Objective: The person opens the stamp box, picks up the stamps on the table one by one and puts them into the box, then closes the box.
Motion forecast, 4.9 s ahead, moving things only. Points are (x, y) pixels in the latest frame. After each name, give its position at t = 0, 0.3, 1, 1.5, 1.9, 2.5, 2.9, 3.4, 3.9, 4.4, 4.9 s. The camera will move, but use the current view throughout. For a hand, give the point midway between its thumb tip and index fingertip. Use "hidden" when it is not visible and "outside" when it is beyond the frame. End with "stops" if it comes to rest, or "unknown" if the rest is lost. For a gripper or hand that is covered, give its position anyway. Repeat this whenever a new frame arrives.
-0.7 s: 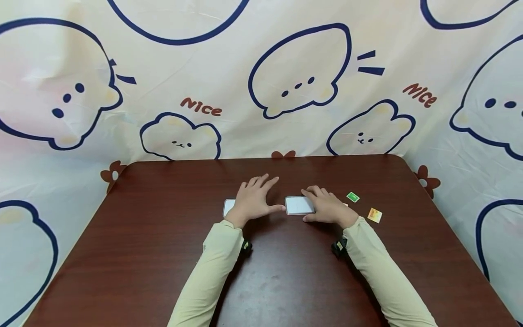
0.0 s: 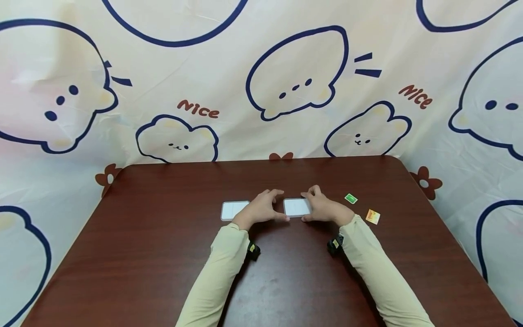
clear plastic box lid: (297, 207) (297, 207) (298, 208) (298, 208) (298, 208) (298, 208) (297, 208) (298, 208) (300, 212) (302, 225) (302, 241)
right hand: (296, 205) (296, 205) (296, 207) (297, 207) (297, 207) (296, 207) (296, 209) (297, 209) (301, 212) (302, 225) (302, 241)

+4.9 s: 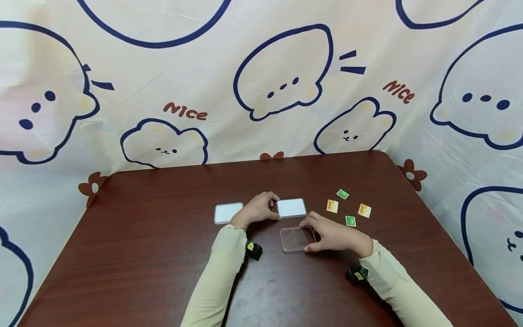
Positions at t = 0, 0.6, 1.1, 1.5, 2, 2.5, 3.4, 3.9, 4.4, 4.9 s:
clear plastic box lid: (297, 239) (301, 248) stops
left hand: (275, 209) (275, 209) (275, 209) (275, 208) (274, 206) (249, 200) (214, 209) (213, 213) stops
right hand: (297, 239) (300, 248) (301, 249) (301, 247) (298, 235) (280, 216) (243, 210) (234, 211) stops

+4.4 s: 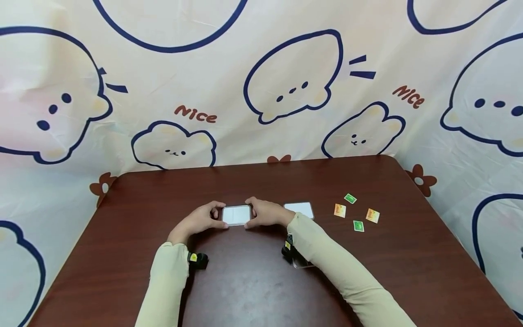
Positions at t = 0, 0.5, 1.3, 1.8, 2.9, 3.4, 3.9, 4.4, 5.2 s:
clear plastic box lid: (237, 215) (236, 215) (236, 215) (237, 217) (241, 237) (240, 258) (241, 264) stops
left hand: (221, 216) (221, 217) (221, 218) (220, 220) (221, 218) (221, 218) (221, 218) (221, 218) (222, 204)
right hand: (239, 214) (238, 215) (239, 215) (239, 216) (244, 236) (244, 255) (244, 260) (245, 262) (259, 238)

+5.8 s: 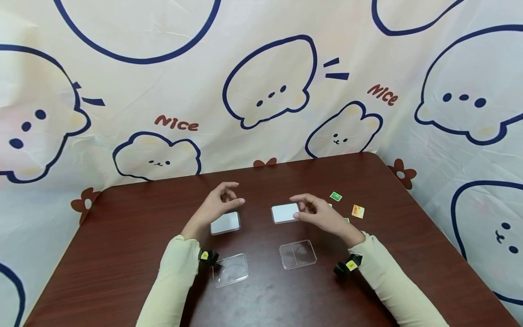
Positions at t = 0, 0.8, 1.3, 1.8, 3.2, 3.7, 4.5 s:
orange and yellow stamp: (326, 209) (326, 209) (326, 209) (326, 208) (326, 211) (320, 211) (287, 210)
left hand: (235, 193) (269, 204) (270, 210) (271, 214) stops
right hand: (287, 208) (318, 200) (319, 204) (321, 206) (320, 211) (314, 211) (280, 210)

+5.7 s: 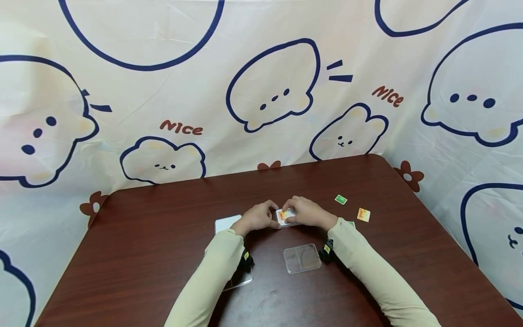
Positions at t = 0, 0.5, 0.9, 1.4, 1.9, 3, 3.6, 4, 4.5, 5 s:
orange and yellow stamp: (364, 215) (364, 215) (364, 215) (364, 215) (364, 214) (364, 215) (364, 216) (363, 214) (342, 206) (314, 207)
right hand: (280, 217) (286, 214) (310, 205) (348, 203) (358, 209) (357, 215) (356, 216) (357, 213) (336, 205) (308, 207)

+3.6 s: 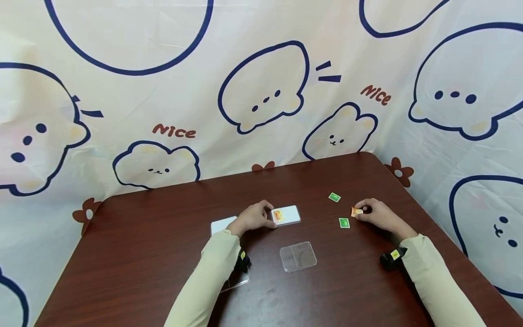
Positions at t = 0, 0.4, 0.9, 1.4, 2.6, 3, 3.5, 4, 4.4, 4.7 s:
orange and yellow stamp: (357, 213) (356, 211) (336, 203) (308, 206) (292, 212) stops
left hand: (270, 218) (270, 217) (270, 217) (270, 217) (270, 217) (270, 217) (269, 215) (258, 208) (244, 206) (231, 209)
right hand: (350, 213) (350, 210) (330, 203) (302, 206) (286, 212) (286, 213) (295, 202) (315, 195) (324, 193) (328, 194)

